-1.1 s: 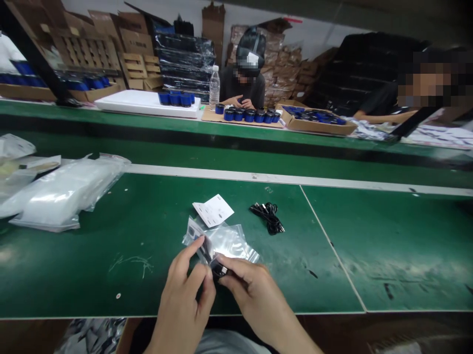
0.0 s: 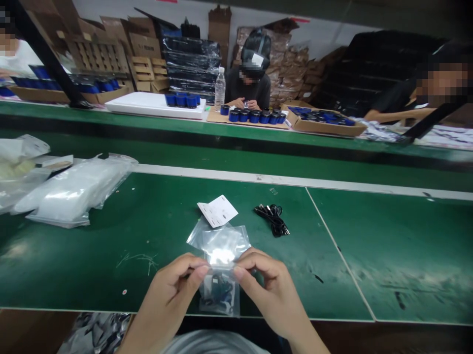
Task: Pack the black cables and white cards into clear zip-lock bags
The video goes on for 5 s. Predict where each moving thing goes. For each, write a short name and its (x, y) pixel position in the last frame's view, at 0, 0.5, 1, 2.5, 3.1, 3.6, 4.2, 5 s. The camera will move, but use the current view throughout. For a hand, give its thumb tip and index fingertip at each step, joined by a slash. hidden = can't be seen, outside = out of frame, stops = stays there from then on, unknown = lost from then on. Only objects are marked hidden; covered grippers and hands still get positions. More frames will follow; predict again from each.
clear zip-lock bag: (230, 244) (230, 244) (230, 244) (221, 272) (213, 274) (214, 276) (215, 279) (190, 263)
left hand: (208, 265)/(210, 275) (213, 261)/(215, 279) (211, 262)/(216, 272) (187, 309)/(192, 307) (209, 279)/(222, 275) (209, 281)/(217, 274) (212, 277)/(215, 279) (208, 275)/(204, 295)
right hand: (234, 267)/(234, 282) (228, 259)/(226, 272) (229, 261)/(227, 275) (237, 247)/(238, 243) (210, 274)/(207, 289) (211, 275)/(206, 284) (219, 283)/(215, 295) (225, 271)/(224, 288)

